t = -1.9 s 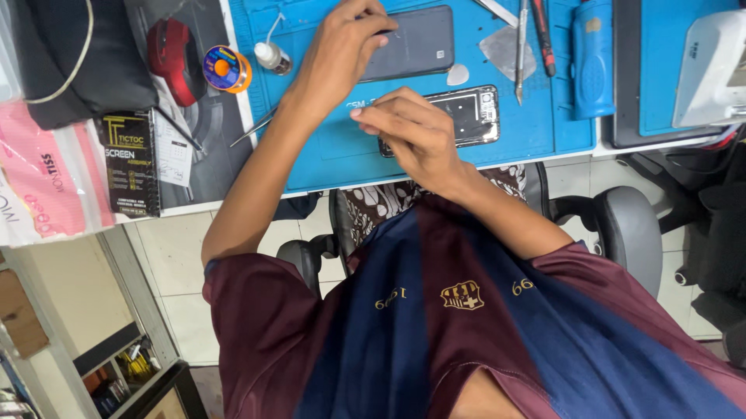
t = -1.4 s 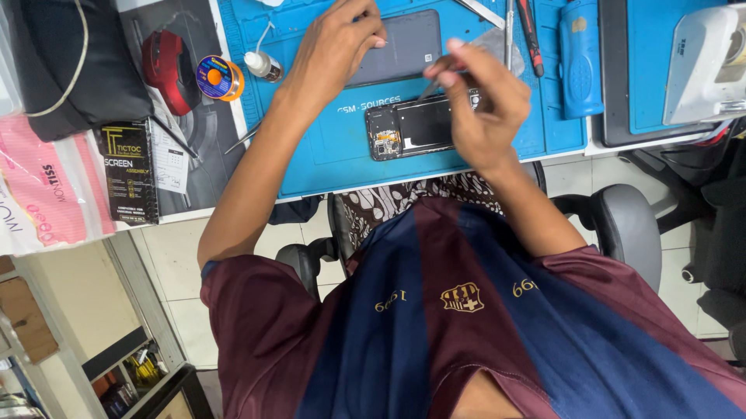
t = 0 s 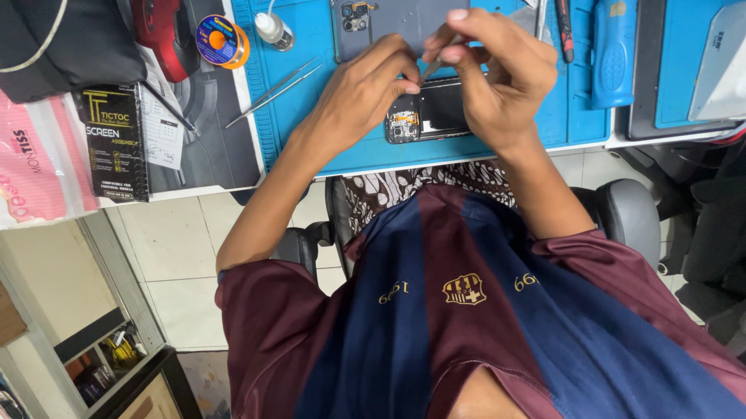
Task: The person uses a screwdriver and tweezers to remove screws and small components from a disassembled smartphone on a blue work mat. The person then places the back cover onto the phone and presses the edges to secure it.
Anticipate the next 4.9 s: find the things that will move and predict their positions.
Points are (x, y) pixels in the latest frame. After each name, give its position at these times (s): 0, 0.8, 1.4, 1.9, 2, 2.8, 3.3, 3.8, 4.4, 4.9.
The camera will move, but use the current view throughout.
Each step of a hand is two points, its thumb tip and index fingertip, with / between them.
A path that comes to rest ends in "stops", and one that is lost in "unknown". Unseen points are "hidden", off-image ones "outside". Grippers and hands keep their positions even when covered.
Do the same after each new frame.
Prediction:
silver screwdriver with red cap: (443, 49) (411, 97) (406, 109) (403, 114) (403, 117) (400, 109) (403, 117) (406, 118) (408, 113) (419, 111)
left hand: (417, 87)/(407, 78) (409, 132)/(408, 126) (407, 130)/(406, 125) (397, 92)/(398, 79) (396, 81)/(401, 69) (400, 145)/(405, 70) (398, 145)/(404, 76) (399, 147)/(405, 76) (402, 146)/(406, 76) (402, 34)/(395, 19)
right hand: (446, 38)/(452, 12) (420, 99)/(407, 78) (424, 107)/(403, 90) (402, 128)/(400, 102) (402, 134)/(400, 106) (415, 117)/(399, 99) (403, 132)/(398, 110) (401, 135)/(401, 108) (415, 119)/(406, 103) (421, 115)/(417, 99)

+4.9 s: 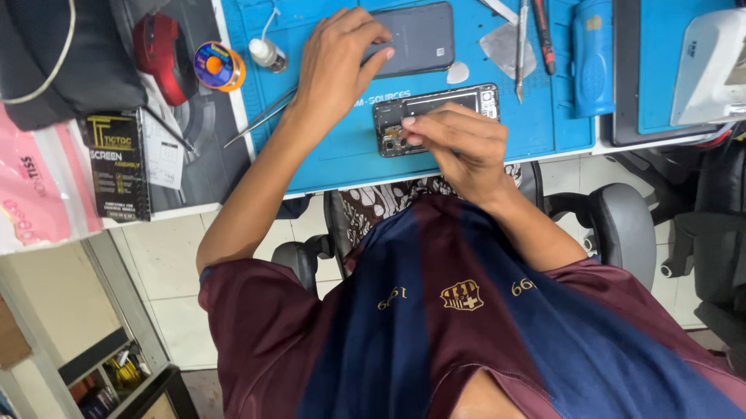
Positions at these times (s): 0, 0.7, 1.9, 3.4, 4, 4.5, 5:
silver screwdriver with red cap: (408, 128) (436, 120) (438, 106) (411, 111) (394, 128) (391, 131) (415, 118)
left hand: (391, 53)/(384, 40) (388, 46)/(382, 42) (403, 119)/(401, 116) (406, 140)/(402, 132) (379, 124)/(387, 104) (380, 103)/(380, 89) (382, 54)/(385, 33)
right hand: (410, 131)/(406, 117) (438, 116)/(442, 96) (447, 98)/(466, 73) (411, 117)/(406, 83) (400, 138)/(387, 110) (400, 142)/(382, 117) (387, 161)/(377, 138)

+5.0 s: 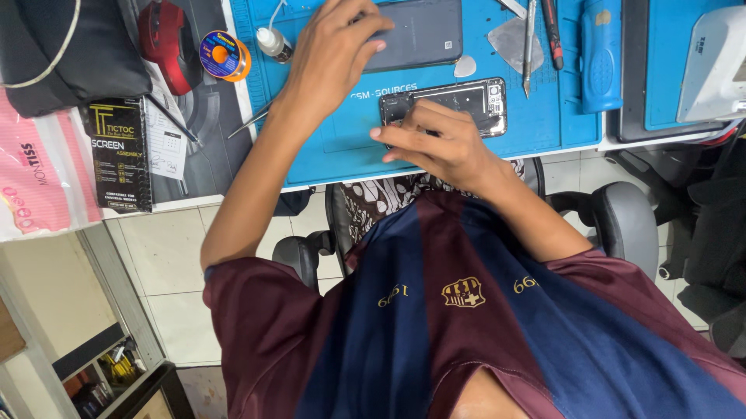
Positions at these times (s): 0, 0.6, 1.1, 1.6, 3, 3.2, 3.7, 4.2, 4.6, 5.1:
silver screwdriver with red cap: (414, 110) (446, 94) (472, 79) (484, 80) (443, 112) (447, 109) (450, 110) (440, 114) (415, 112) (408, 121)
left hand: (381, 47)/(384, 26) (394, 112)/(395, 93) (423, 130)/(422, 115) (425, 119)/(418, 112) (418, 136)/(406, 126) (416, 140)/(404, 128) (415, 140)/(401, 128) (409, 143)/(399, 131) (399, 147)/(394, 132) (400, 150)/(395, 130)
right hand: (385, 155)/(375, 130) (420, 107)/(449, 48) (448, 74)/(515, 3) (461, 72)/(542, 2) (437, 110)/(450, 80) (438, 109)/(455, 75) (440, 109)/(460, 79) (436, 113)/(443, 83) (421, 123)/(400, 97) (409, 130)/(403, 98)

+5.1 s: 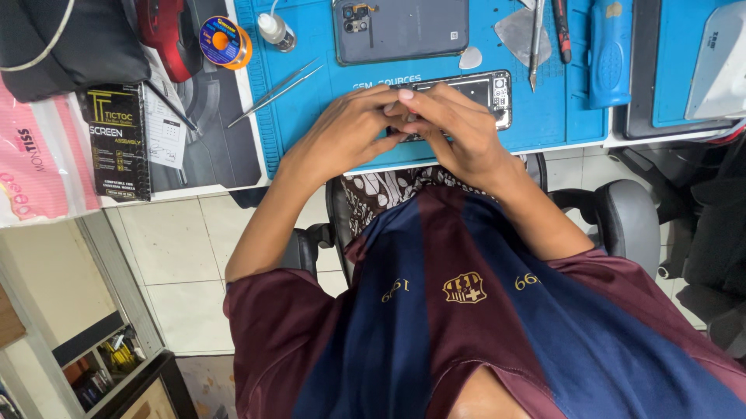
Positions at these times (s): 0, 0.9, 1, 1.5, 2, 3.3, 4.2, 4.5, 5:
silver screwdriver with red cap: (409, 112) (399, 120) (395, 127) (396, 126) (394, 134) hidden (430, 97) (429, 97) (422, 95)
left hand: (401, 142)/(397, 122) (391, 128)/(391, 119) (385, 116)/(383, 107) (393, 31)/(388, 17) (411, 26)/(404, 20) (385, 110)/(384, 103) (399, 119)/(395, 114) stops
right hand: (411, 122)/(404, 88) (397, 133)/(395, 98) (392, 141)/(389, 109) (391, 132)/(389, 110) (390, 141)/(388, 119) (389, 141)/(378, 126) (437, 92)/(447, 73) (426, 94)/(442, 72) (418, 94)/(436, 68)

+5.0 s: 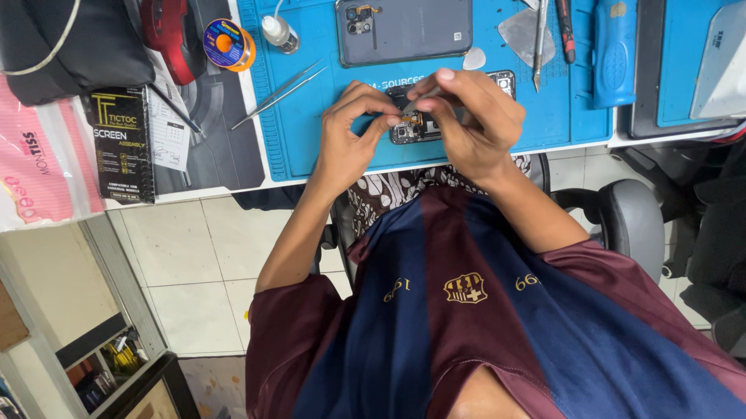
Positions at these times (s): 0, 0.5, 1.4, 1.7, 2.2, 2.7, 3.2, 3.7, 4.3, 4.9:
silver screwdriver with red cap: (425, 97) (418, 103) (396, 120) (394, 126) (394, 126) (391, 125) (392, 131) (400, 126) (409, 119) (544, 14)
left hand: (399, 117)/(394, 113) (405, 134)/(401, 124) (389, 122)/(393, 113) (392, 147)/(395, 85) (394, 149)/(397, 92) (394, 150)/(395, 99) (396, 149)/(397, 98) (403, 154)/(397, 68) (403, 151)/(396, 67) (435, 157)/(412, 70)
right hand: (421, 96)/(440, 70) (415, 106)/(421, 81) (394, 129)/(389, 105) (390, 138)/(386, 112) (391, 135)/(384, 114) (398, 131)/(387, 119) (383, 135)/(380, 117) (390, 137)/(377, 127) (405, 119)/(402, 98) (548, 33)/outside

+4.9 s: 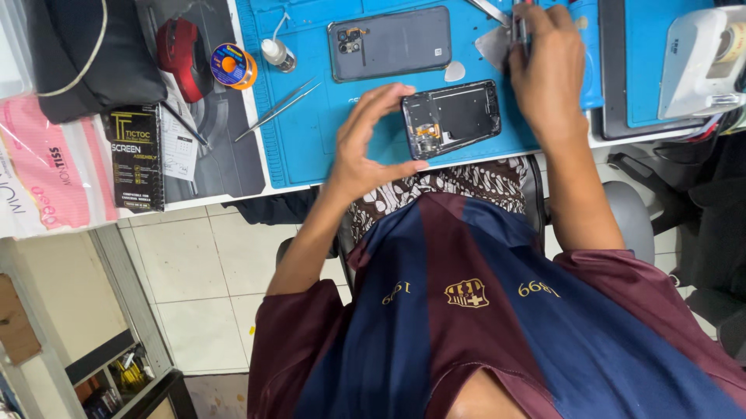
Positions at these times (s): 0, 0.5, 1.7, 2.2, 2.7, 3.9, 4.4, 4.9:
opened black smartphone: (451, 120) (444, 123) (438, 123) (438, 123) (438, 123) (422, 123) (440, 134) (447, 142)
silver screwdriver with red cap: (519, 33) (531, 54) (519, 67) stops
gray phone back cover: (389, 44) (389, 44) (423, 41) outside outside stops
small SIM tray: hidden hidden hidden (434, 56) hidden (498, 60) (482, 99) (485, 112)
left hand: (425, 164)/(399, 85) (407, 166)/(392, 93) (385, 91)/(362, 16) (428, 63)/(419, 46) (435, 57)/(426, 44) (447, 153)/(456, 85) (409, 168)/(461, 107) (400, 166)/(473, 120)
right hand: (525, 49)/(524, 15) (508, 66)/(505, 41) (473, 14)/outside outside (461, 8)/outside (508, 51)/(507, 41) (502, 85)/(510, 80) (497, 94)/(502, 94)

